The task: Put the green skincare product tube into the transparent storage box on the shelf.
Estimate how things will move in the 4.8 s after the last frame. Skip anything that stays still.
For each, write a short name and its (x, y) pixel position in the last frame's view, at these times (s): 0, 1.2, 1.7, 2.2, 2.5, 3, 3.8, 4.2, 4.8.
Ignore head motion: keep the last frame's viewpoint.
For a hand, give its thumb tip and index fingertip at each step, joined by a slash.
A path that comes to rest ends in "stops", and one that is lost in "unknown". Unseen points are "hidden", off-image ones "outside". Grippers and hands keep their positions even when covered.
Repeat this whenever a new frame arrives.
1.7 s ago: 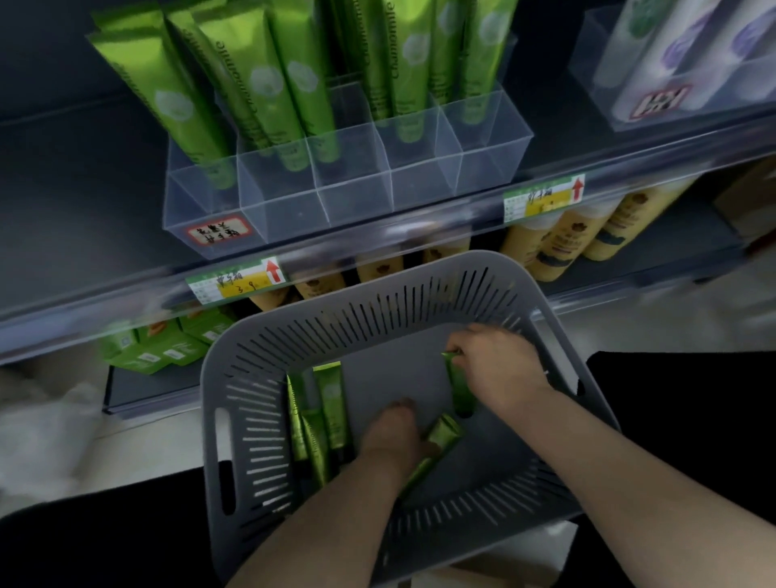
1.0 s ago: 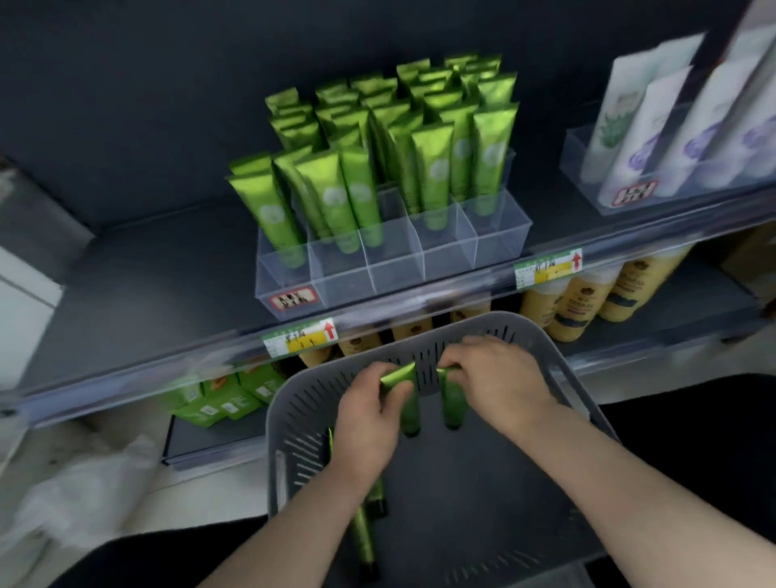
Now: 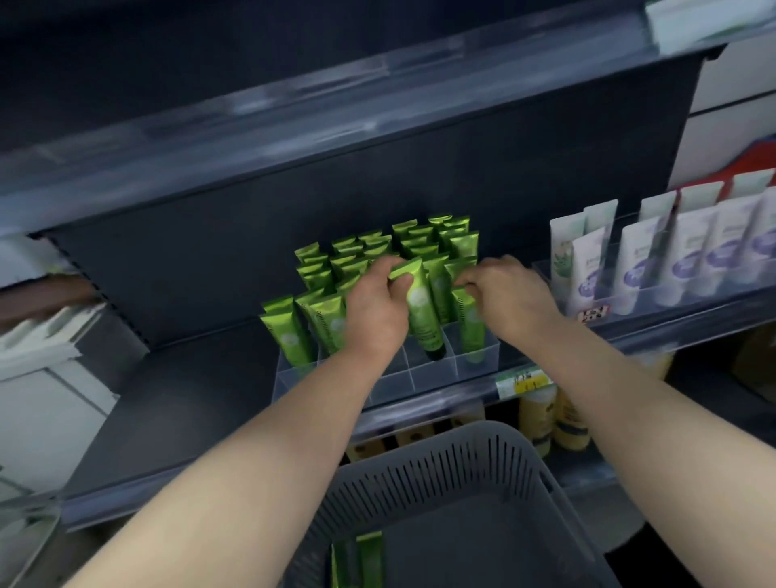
green skincare tube: (420, 308) (436, 329) stops
green skincare tube: (336, 565) (336, 565) (334, 565) (401, 562) (414, 574) (416, 575) (387, 556) (397, 556) (391, 568)
green skincare tube: outside outside outside outside outside outside outside (373, 562) (385, 559)
green skincare tube: (371, 560) (371, 560) (371, 560) (384, 551) (426, 549) (436, 552) (465, 571) stops
left hand: (407, 270)/(405, 257) (353, 491)/(357, 471) outside/(349, 582) outside outside outside/(401, 563) outside/(374, 566) (386, 568)/(380, 549) (390, 546)/(387, 542)
right hand: (477, 288)/(449, 277) (436, 501)/(414, 495) (438, 552)/(419, 548) (442, 556)/(424, 552) (464, 583)/(446, 568) (461, 584)/(441, 565) outside/(432, 586) (427, 580)/(434, 567) (423, 542)/(422, 523)

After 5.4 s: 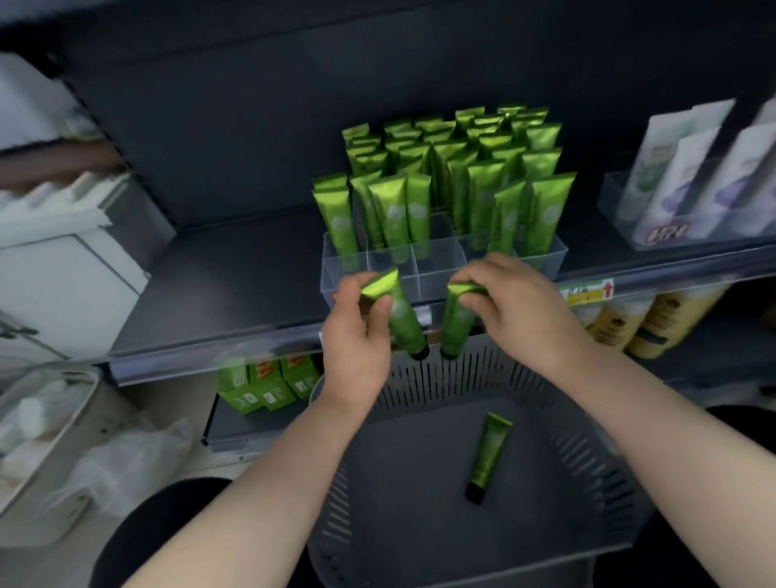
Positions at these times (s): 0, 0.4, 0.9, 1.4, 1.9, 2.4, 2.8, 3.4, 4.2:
green skincare tube: (399, 313) (385, 205) (385, 236) (387, 252) (385, 245) stops
green skincare tube: (458, 320) (453, 200) (442, 239) (441, 247) (444, 238) stops
green skincare tube: (489, 456) (489, 456) (489, 456) (489, 456) (489, 456) (489, 456) (500, 437) (437, 391) (325, 236)
left hand: (385, 293)/(382, 278) (364, 179)/(359, 157) (371, 206)/(372, 185) (363, 212)/(373, 185) (441, 327)/(464, 318) (474, 441)/(467, 430) (498, 450)/(482, 422) (440, 387)/(429, 383) (328, 217)/(320, 203)
right hand: (463, 295)/(453, 280) (460, 168)/(450, 148) (459, 216)/(430, 183) (475, 255)/(435, 214) (524, 388)/(492, 353) (522, 401)/(498, 382) (526, 405)/(506, 387) (471, 375)/(460, 357) (390, 242)/(376, 230)

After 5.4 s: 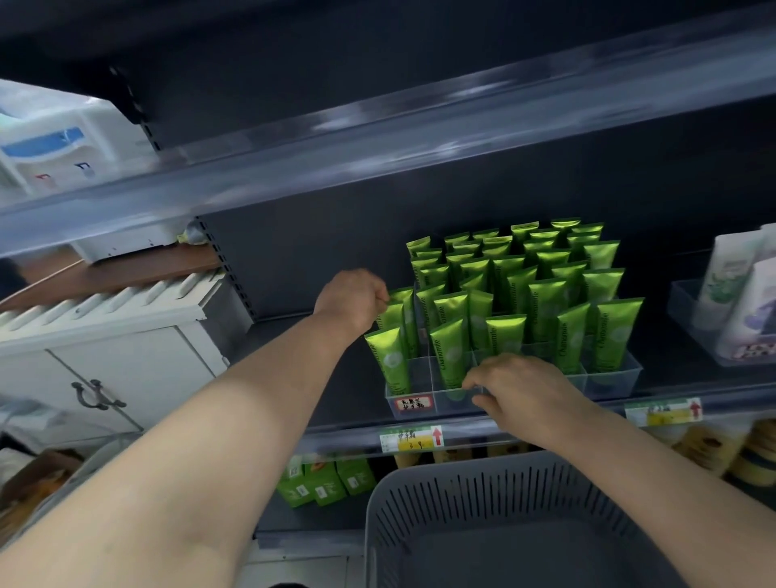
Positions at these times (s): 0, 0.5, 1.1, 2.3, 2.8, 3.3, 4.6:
green skincare tube: (506, 336) (506, 336) (506, 336) (506, 354) (495, 355) (492, 359) (497, 363)
left hand: (382, 302)/(385, 300) (422, 281)/(424, 273) (427, 274)/(429, 271) (444, 278)/(437, 278) (426, 279)/(431, 278) (459, 272)/(458, 258) (468, 278)/(462, 274)
right hand: (465, 389)/(454, 379) (478, 339)/(460, 334) (443, 320)/(433, 318) (491, 331)/(482, 298) (488, 311)/(480, 314) (483, 320)/(473, 303) (585, 314)/(553, 297)

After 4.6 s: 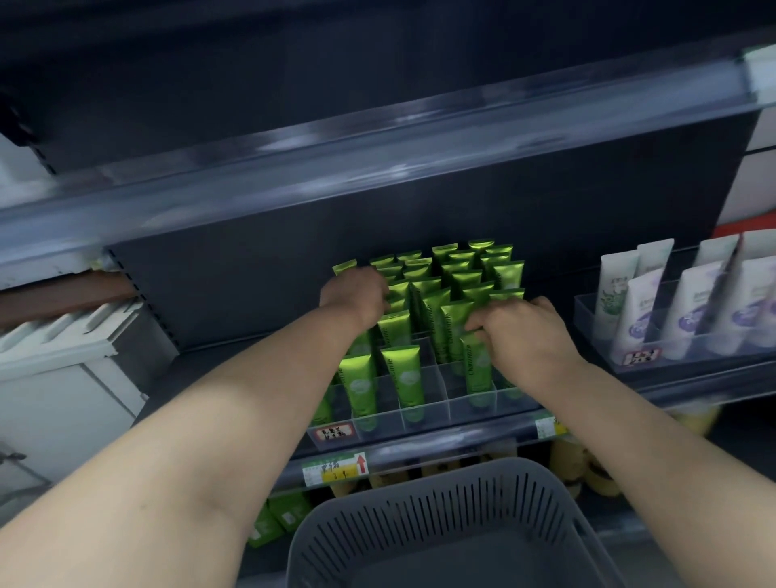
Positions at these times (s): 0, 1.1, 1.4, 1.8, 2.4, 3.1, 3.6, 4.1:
green skincare tube: (477, 366) (459, 368) stops
green skincare tube: (324, 409) (324, 409) (324, 409) (324, 409) (324, 409) (324, 409) (324, 409) (314, 374)
left hand: (386, 301)/(382, 297) (447, 309)/(434, 310) (480, 281)/(476, 274) (498, 288)/(501, 287) (483, 286)/(481, 285) (367, 402)/(401, 377) (342, 477)/(348, 423) (295, 397)/(293, 353)
right hand: (488, 333)/(460, 318) (508, 325)/(489, 306) (527, 329)/(506, 319) (518, 330)/(501, 307) (544, 356)/(533, 335) (532, 427)/(524, 393) (535, 442)/(523, 380) (533, 446)/(522, 421)

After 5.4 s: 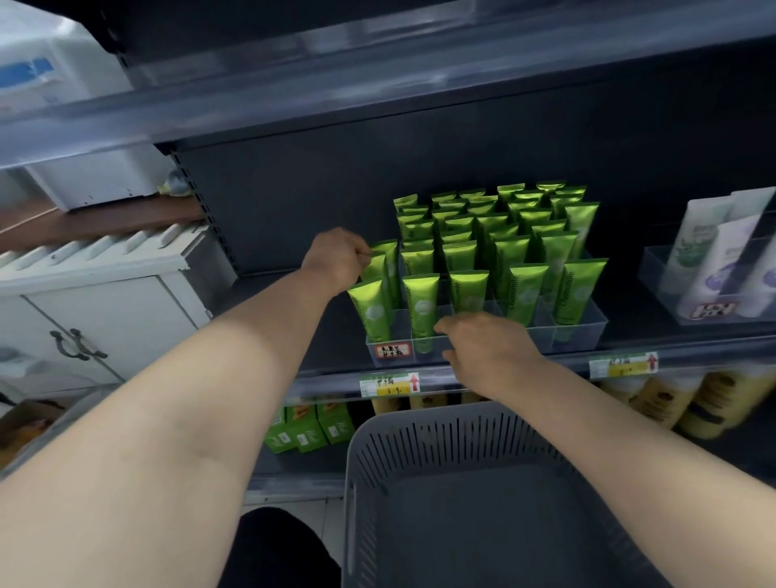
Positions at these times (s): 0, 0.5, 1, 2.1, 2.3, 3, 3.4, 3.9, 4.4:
transparent divided storage box: (483, 323) (483, 323) (483, 323) (483, 323) (483, 323) (479, 330) (478, 327) (477, 328) (415, 332)
left hand: (365, 254)/(367, 252) (370, 245)/(374, 240) (360, 243)/(363, 241) (374, 248)/(375, 238) (396, 251)/(396, 236) (440, 384)/(450, 327) (436, 388)/(446, 329) (429, 388)/(442, 336) (375, 386)/(377, 340)
right hand: (450, 342)/(437, 324) (450, 336)/(436, 324) (435, 342)/(437, 336) (458, 350)/(448, 344) (476, 355)/(461, 342) (595, 387)/(587, 315) (588, 379)/(590, 313) (590, 385)/(583, 313) (502, 377)/(509, 318)

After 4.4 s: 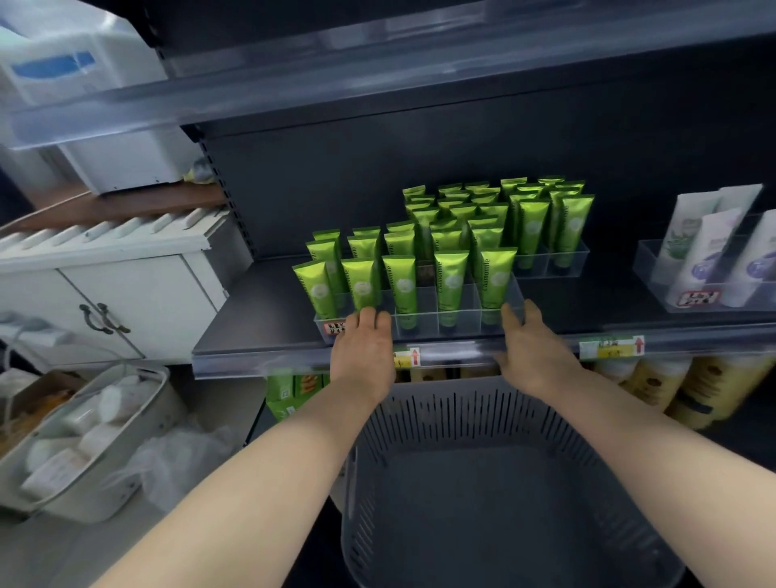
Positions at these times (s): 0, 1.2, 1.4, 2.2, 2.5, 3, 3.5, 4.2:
transparent divided storage box: (418, 310) (313, 316) (306, 317) (295, 316) stops
left hand: (380, 355)/(383, 314) (295, 341)/(273, 323) (288, 340)/(266, 323) (276, 343)/(254, 324) (300, 350)/(277, 324) (459, 328)/(445, 293) (473, 284)/(459, 250) (475, 280)/(458, 253)
right hand: (496, 351)/(506, 297) (361, 353)/(380, 306) (354, 353)/(372, 307) (339, 357)/(356, 307) (353, 364)/(366, 311) (496, 335)/(514, 290) (531, 285)/(543, 247) (523, 273)/(540, 251)

